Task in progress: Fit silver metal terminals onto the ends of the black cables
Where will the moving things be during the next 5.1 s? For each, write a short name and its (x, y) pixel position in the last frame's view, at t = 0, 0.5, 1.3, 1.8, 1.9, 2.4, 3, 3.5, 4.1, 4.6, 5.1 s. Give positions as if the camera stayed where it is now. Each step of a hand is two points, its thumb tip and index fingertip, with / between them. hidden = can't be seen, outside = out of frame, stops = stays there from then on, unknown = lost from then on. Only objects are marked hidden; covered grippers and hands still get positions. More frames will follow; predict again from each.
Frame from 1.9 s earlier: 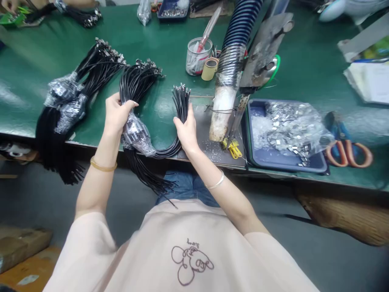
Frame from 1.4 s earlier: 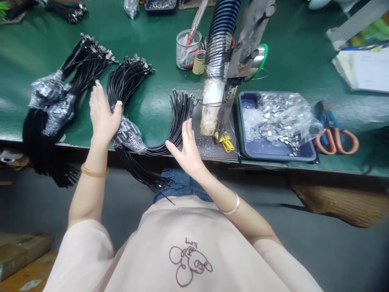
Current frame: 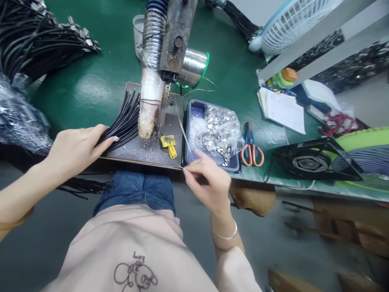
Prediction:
plastic-wrapped bundle of black cables: (21, 122) (13, 120) (10, 116) stops
single black cable: hidden hidden (91, 157) (94, 173) (95, 173) (91, 173) (92, 172) (90, 170) stops
small silver metal terminal: hidden hidden hidden (215, 152) (215, 151) (213, 153) (158, 163) (156, 160) (155, 161) (157, 166) (158, 170)
left hand: (111, 137)/(102, 135) (115, 128)/(108, 123) (134, 142)/(138, 146) (155, 200)/(163, 208) (157, 193)/(164, 200) (153, 162)/(150, 160) (155, 168)/(156, 172) (153, 164)/(154, 168) (153, 164)/(154, 168) (155, 169)/(158, 173) (152, 172)/(157, 176)
right hand: (185, 170)/(183, 178) (217, 152)/(219, 158) (211, 150)/(215, 159) (213, 153)/(218, 159) (214, 153)/(220, 159) (212, 154)/(218, 160) (165, 162)/(162, 165) (159, 163)/(155, 163) (160, 164)/(154, 162) (161, 167)/(157, 168) (157, 168)/(158, 175)

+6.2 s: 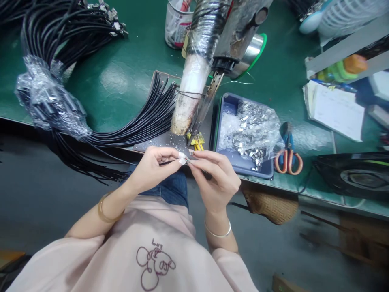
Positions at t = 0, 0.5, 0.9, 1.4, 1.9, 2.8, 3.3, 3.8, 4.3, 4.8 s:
small silver metal terminal: (188, 160) (200, 151) (187, 159) (185, 165) (186, 159) (188, 148) stops
left hand: (186, 162)/(185, 168) (186, 162)/(181, 165) (186, 163)/(180, 169) (188, 167)/(181, 171) (185, 161)/(180, 163) (186, 152)/(186, 153) stops
right hand: (191, 162)/(188, 163) (198, 160)/(198, 160) (189, 160)/(188, 161) (186, 163)/(186, 164) (190, 167)/(191, 169) (192, 153)/(189, 157) (191, 152)/(188, 154) (191, 153)/(189, 158) (190, 154)/(186, 155) (190, 151)/(187, 153)

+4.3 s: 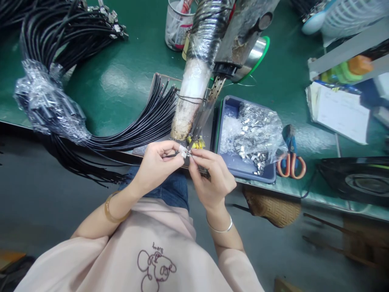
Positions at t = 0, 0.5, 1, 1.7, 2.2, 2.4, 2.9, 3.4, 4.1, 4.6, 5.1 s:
small silver metal terminal: (188, 152) (189, 152) (189, 155) (186, 165) (188, 167) (185, 166) (185, 167) (186, 167) (189, 158) (190, 154) (188, 158)
left hand: (185, 158)/(185, 160) (186, 156)/(187, 158) (186, 158)/(185, 159) (185, 164)/(182, 167) (184, 169)/(183, 172) (184, 168)/(182, 171) (182, 169)/(181, 174) (184, 166)/(181, 170) (184, 162)/(182, 164) (185, 157)/(187, 159) (183, 158)/(183, 161)
right hand: (191, 158)/(187, 160) (190, 156)/(187, 159) (190, 160)/(187, 164) (189, 168)/(188, 171) (191, 169)/(191, 175) (198, 168)/(199, 172) (197, 169)/(197, 173) (189, 172)/(188, 176) (194, 165)/(195, 165) (192, 158)/(192, 163) (188, 163)/(188, 169)

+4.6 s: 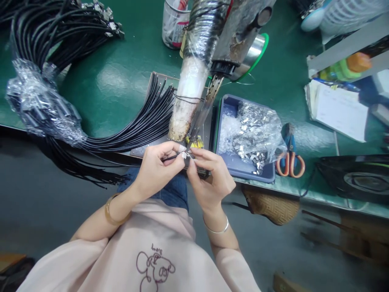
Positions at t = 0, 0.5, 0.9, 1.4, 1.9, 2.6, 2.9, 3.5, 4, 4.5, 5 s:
single black cable: (122, 165) (121, 166) (118, 167) (115, 170) (117, 167) (120, 165) (120, 164) (120, 164) (119, 165) (116, 171) (122, 173)
small silver metal terminal: (188, 155) (186, 159) (186, 162) (183, 165) (184, 158) (186, 151) (185, 151) (185, 151) (186, 155) (181, 171) (199, 193)
left hand: (183, 158)/(185, 160) (181, 160)/(181, 162) (183, 165)/(183, 168) (182, 167)/(181, 172) (180, 161)/(181, 164) (181, 153)/(186, 156) (178, 154)/(185, 157) (177, 153)/(186, 157) (178, 157)/(185, 163) (181, 168)/(173, 185) (181, 181)/(180, 193)
right hand: (190, 159)/(190, 165) (187, 164)/(186, 170) (193, 161)/(190, 164) (198, 165)/(196, 166) (187, 163)/(184, 172) (189, 159)/(189, 166) (190, 159)/(189, 168) (190, 159)/(189, 165) (191, 161)/(189, 168) (185, 172)/(182, 171) (236, 157)/(237, 166)

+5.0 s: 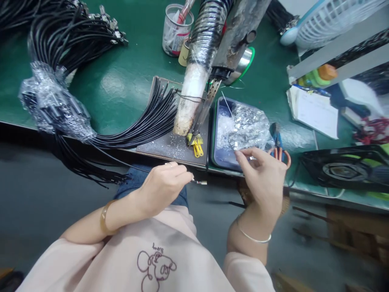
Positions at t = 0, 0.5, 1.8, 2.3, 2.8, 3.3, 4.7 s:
small silver metal terminal: (202, 182) (187, 165) (190, 161) stops
left hand: (186, 173)/(185, 184) (183, 164)/(180, 177) (185, 168)/(182, 172) (185, 167)/(182, 171) (185, 166)/(180, 170) (184, 169)/(181, 174) (181, 163)/(179, 165)
right hand: (234, 150)/(235, 159) (236, 152)/(237, 156) (190, 162)/(188, 173) (192, 163)/(191, 173) (194, 162)/(187, 167) (189, 164)/(189, 175) (193, 161)/(191, 161)

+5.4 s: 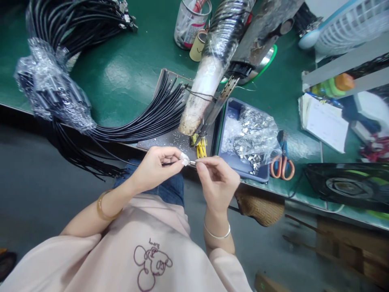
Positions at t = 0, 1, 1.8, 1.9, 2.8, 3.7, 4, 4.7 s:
single black cable: (125, 161) (127, 157) (132, 155) (132, 154) (111, 162) hidden hidden hidden
single black cable: hidden hidden hidden hidden hidden (117, 151) (123, 161) (131, 159)
small silver metal terminal: (192, 163) (193, 149) (195, 146) (195, 146) hidden hidden hidden hidden
small silver metal terminal: hidden hidden hidden hidden hidden (242, 158) (248, 159) (194, 155)
left hand: (187, 164)/(186, 168) (192, 153)/(187, 157) (191, 149)/(191, 154) (191, 149)/(191, 154) (155, 175)/(156, 178) (164, 150)/(166, 154) (184, 194)/(186, 202) (190, 158)/(188, 163)

